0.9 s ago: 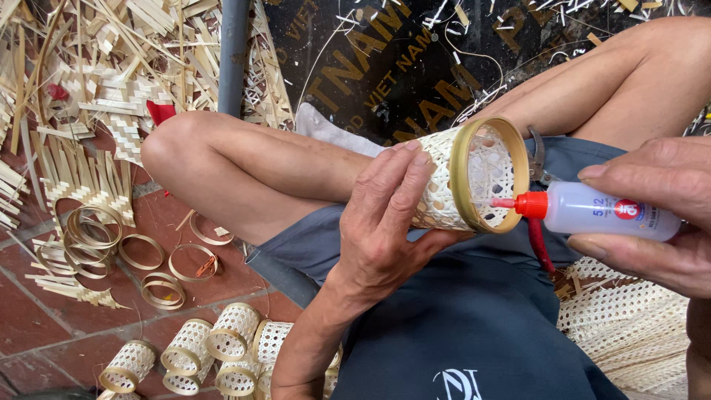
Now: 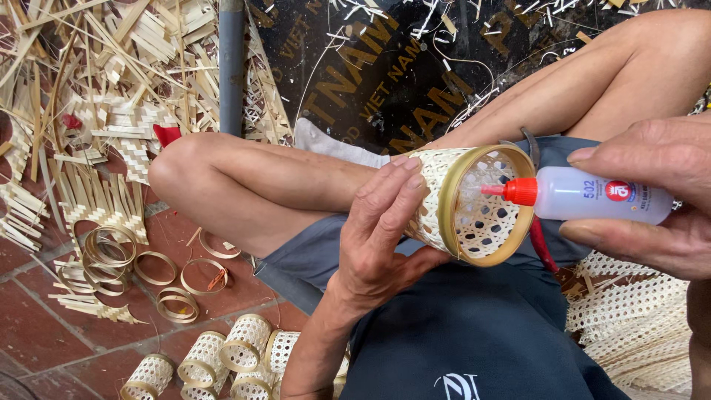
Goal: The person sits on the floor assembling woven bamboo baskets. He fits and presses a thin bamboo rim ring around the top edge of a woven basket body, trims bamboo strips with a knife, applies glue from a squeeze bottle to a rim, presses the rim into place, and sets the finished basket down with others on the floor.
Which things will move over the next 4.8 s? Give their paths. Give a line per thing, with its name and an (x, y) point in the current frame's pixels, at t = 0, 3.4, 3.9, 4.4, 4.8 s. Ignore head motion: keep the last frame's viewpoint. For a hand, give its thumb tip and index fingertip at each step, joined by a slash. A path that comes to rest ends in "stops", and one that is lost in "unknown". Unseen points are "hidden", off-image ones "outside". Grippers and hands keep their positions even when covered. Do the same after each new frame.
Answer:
woven bamboo basket: (467, 204) (353, 144) (454, 119) (464, 246) (441, 309)
glue squeeze bottle with red nozzle: (589, 196) hidden hidden (616, 266) (581, 263)
left hand: (459, 248)/(421, 178) (366, 181)/(304, 112) (423, 178)/(373, 59) (409, 303)/(413, 186) (407, 347)/(423, 230)
right hand: (574, 234)/(580, 162) outside unknown

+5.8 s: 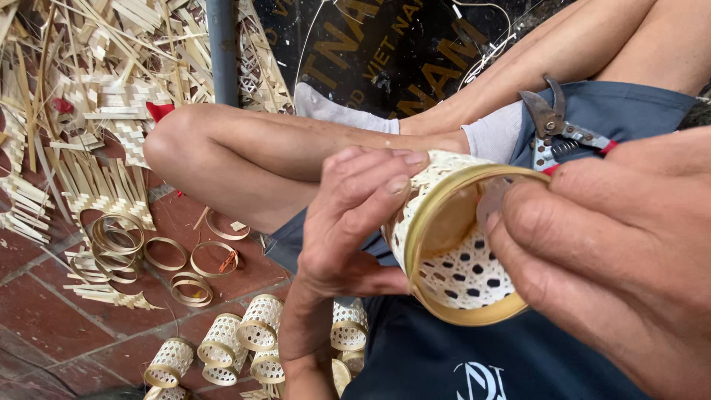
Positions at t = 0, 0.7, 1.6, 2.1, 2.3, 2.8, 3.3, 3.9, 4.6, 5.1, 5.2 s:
woven bamboo basket: (467, 236) (450, 210) (418, 213) (349, 96) (357, 64) (393, 43) (351, 54) (362, 64) (424, 77) (432, 72) (439, 72)
glue squeeze bottle with red nozzle: (494, 206) (453, 227) (392, 227) (548, 137) (570, 44) (467, 88) (532, 28) (507, 48) (481, 44) (504, 31) (524, 24)
left hand: (440, 285)/(409, 179) (406, 221)/(349, 200) (363, 231)/(332, 197) (317, 161)/(323, 101) (305, 122)/(372, 70) (339, 94)/(407, 54) (318, 111)/(362, 51) (328, 115)/(372, 60) (370, 107)/(437, 69) (382, 95)/(438, 60) (389, 93)/(448, 60)
right hand: (548, 288)/(501, 227) (492, 275)/(434, 249) (440, 290)/(410, 220) (510, 167)/(504, 98) (555, 96)/(567, 14) (484, 108)/(485, 45) (551, 54)/outside (520, 70)/(535, 9) (497, 70)/(532, 17) (506, 49)/outside (521, 43)/outside

